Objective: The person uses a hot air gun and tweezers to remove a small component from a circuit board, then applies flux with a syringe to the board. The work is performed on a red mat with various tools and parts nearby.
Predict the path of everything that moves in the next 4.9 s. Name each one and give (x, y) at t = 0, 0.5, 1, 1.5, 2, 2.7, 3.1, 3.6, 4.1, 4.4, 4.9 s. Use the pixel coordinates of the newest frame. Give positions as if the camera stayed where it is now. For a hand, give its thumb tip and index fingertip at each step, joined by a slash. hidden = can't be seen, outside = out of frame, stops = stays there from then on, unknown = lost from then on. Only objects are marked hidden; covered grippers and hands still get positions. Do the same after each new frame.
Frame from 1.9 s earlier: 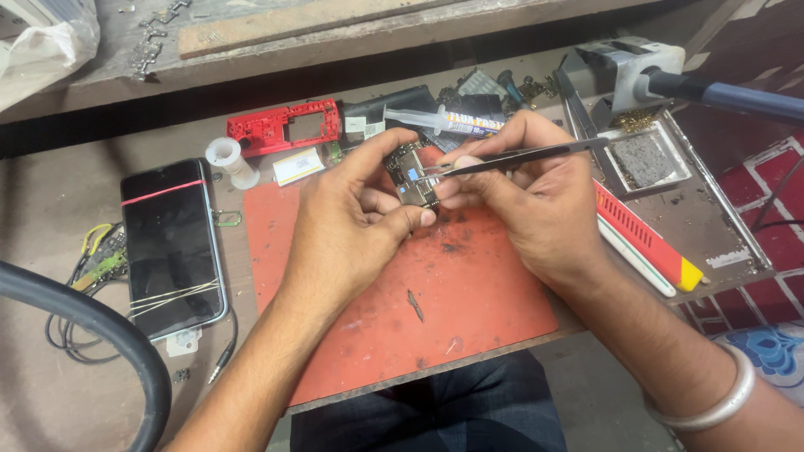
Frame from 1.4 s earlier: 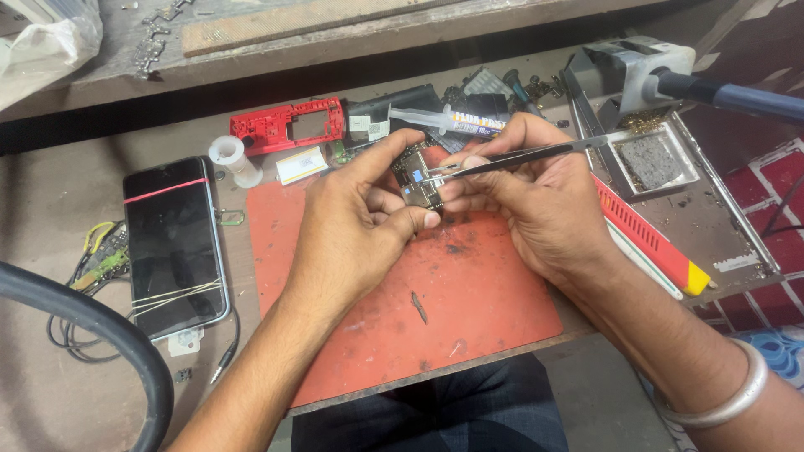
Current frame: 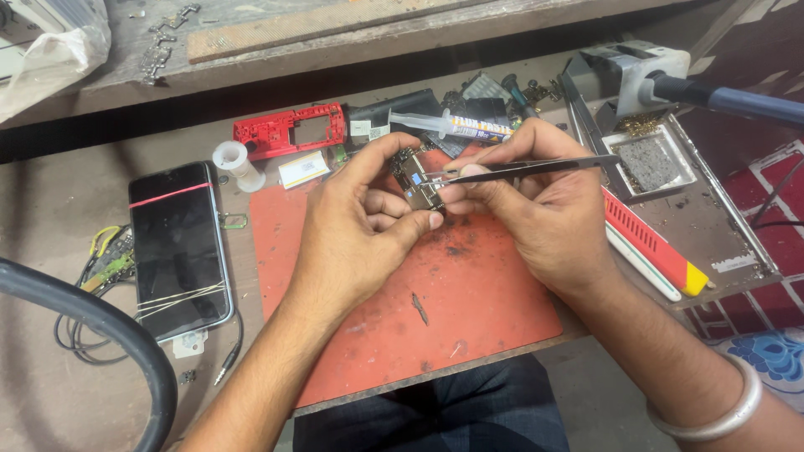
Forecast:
small circuit board: (416, 180) (418, 180) (419, 173) (422, 173) (426, 177) (431, 179) stops
metal tweezers: (528, 169) (521, 177) (517, 176) (519, 175) (517, 167) (539, 186) (539, 186) (543, 196) (526, 181) (525, 174) (534, 182)
left hand: (432, 219)/(417, 144) (437, 215)/(419, 146) (443, 203)/(409, 132) (445, 204)/(414, 129) (444, 213)/(420, 133) (449, 216)/(432, 137) (445, 217)/(431, 139) (448, 219)/(432, 139) (444, 221)/(434, 134) (447, 225)/(438, 133) (451, 223)/(437, 126)
right hand: (476, 171)/(492, 163) (475, 180)/(490, 170) (477, 175)/(492, 165) (482, 174)/(496, 164) (481, 172)/(499, 159) (495, 177)/(510, 170) (492, 178)/(508, 170) (488, 187)/(505, 180) (494, 179)/(505, 169) stops

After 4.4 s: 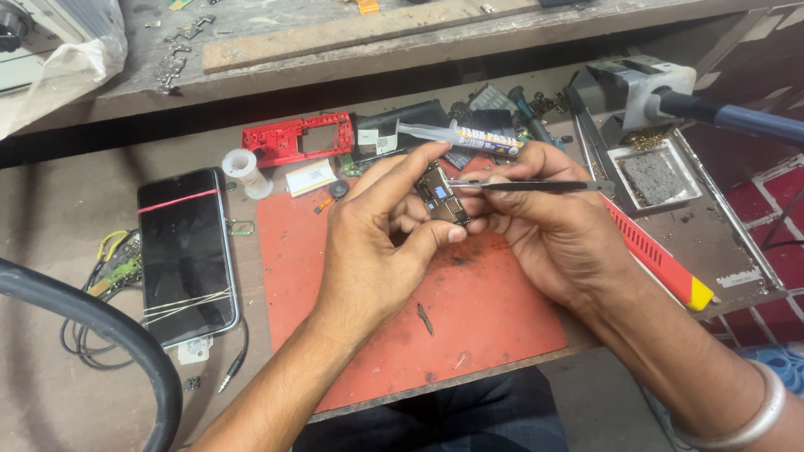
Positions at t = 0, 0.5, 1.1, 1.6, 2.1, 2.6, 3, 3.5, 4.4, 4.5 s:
metal tweezers: (530, 186) (540, 194) (544, 213) (553, 222) (539, 213) (538, 199) (536, 192) (536, 189) (543, 205) (543, 205)
left hand: (454, 235)/(445, 145) (457, 232)/(444, 138) (457, 231)/(434, 138) (456, 234)/(441, 147) (457, 232)/(436, 147) (454, 233)/(445, 139) (451, 236)/(449, 142) (454, 239)/(450, 140) (435, 228)/(433, 130) (436, 230)/(431, 127)
right hand: (501, 187)/(515, 176) (501, 187)/(515, 180) (488, 197)/(507, 194) (491, 201)/(516, 199) (485, 201)/(502, 197) (501, 191)/(517, 184) (502, 191)/(520, 176) (502, 189)/(518, 175) (496, 191)/(512, 186) (495, 193)/(511, 188)

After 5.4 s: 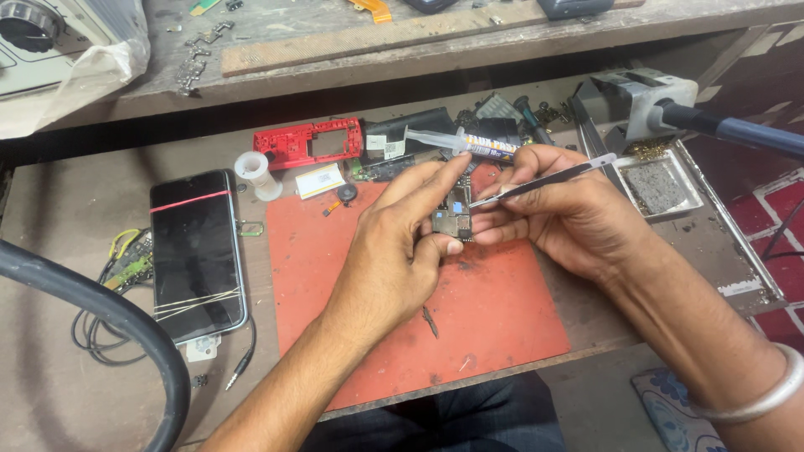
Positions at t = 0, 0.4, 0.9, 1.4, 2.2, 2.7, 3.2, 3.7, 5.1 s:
small circuit board: (454, 208) (454, 211) (449, 195) (452, 195) (444, 191) (442, 190) (450, 196) (450, 194) (439, 191)
metal tweezers: (543, 181) (537, 178) (540, 176) (548, 173) (549, 178) (549, 191) (547, 185) (537, 179) (567, 157)
left hand: (446, 245)/(468, 151) (445, 245)/(469, 152) (455, 238)/(455, 142) (461, 239)/(451, 151) (458, 234)/(437, 152) (459, 232)/(433, 153) (457, 238)/(451, 153) (459, 239)/(445, 153) (452, 226)/(421, 154)
right hand: (512, 192)/(522, 181) (511, 191)/(519, 175) (513, 186)/(521, 172) (513, 183)/(522, 168) (518, 185)/(522, 173) (501, 195)/(512, 187) (502, 203)/(510, 188) (505, 194)/(509, 184) (555, 135)/(527, 146)

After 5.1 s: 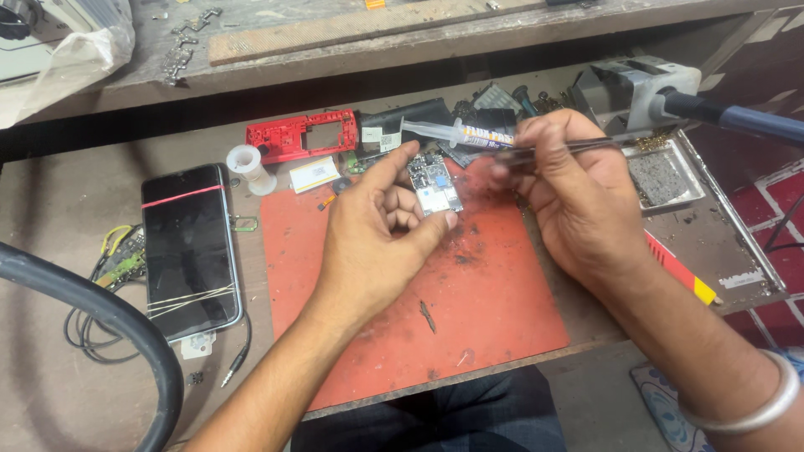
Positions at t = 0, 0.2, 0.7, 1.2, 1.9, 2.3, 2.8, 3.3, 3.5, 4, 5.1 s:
metal tweezers: (565, 147) (536, 157) (537, 159) (538, 156) (538, 155) (540, 156) (544, 151) (538, 166) (538, 165) (578, 141) (545, 156)
right hand: (553, 125)/(524, 136) (504, 167)/(507, 146) (510, 167)/(519, 148) (510, 167)/(520, 143) (508, 165)/(522, 141) (511, 165)/(523, 145) (517, 160)/(524, 145) (502, 177)/(506, 162) (503, 176)/(507, 163) (540, 140)/(546, 131) (518, 166)/(513, 143)

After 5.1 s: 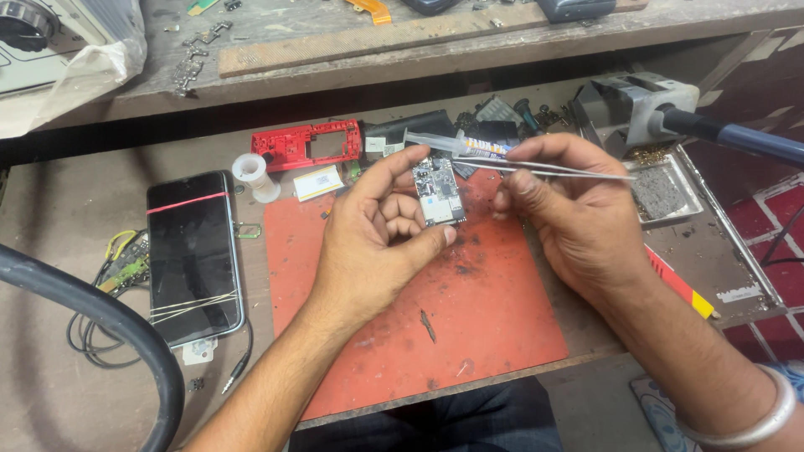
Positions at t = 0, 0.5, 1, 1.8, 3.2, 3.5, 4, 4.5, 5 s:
small circuit board: (438, 191) (438, 191) (436, 190) (420, 182) (438, 190) (440, 196) stops
metal tweezers: (546, 168) (557, 158) (548, 160) (548, 167) (548, 167) (551, 166) (570, 174) (562, 185) (560, 172)
left hand: (447, 233)/(427, 152) (444, 238)/(430, 149) (442, 235)/(427, 149) (412, 184)/(393, 147) (453, 230)/(425, 153) (458, 236)/(432, 158) (442, 231)/(429, 142) (440, 234)/(440, 146) (437, 235)/(447, 143)
right hand: (520, 178)/(515, 156) (529, 168)/(527, 144) (523, 171)/(520, 150) (526, 177)/(520, 162) (519, 176)/(510, 160) (519, 173)/(519, 158) (525, 168)/(536, 156) (515, 181)/(526, 166) (521, 177)/(530, 162)

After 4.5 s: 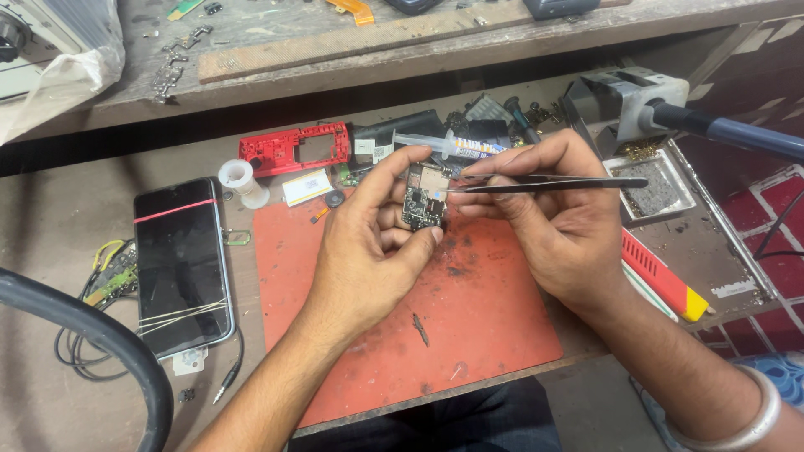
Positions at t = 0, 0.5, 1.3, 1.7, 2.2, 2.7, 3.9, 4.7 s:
small circuit board: (426, 196) (428, 198) (433, 203) (436, 203) (439, 205) (440, 207) (434, 200) (443, 203)
metal tweezers: (550, 185) (549, 171) (544, 170) (534, 169) (536, 172) (534, 171) (545, 171) (533, 180)
left hand: (430, 236)/(427, 147) (426, 237)/(434, 144) (406, 236)/(436, 134) (403, 234)/(442, 136) (403, 238)/(448, 143) (406, 237)/(451, 147) (437, 238)/(437, 150) (425, 235)/(453, 140)

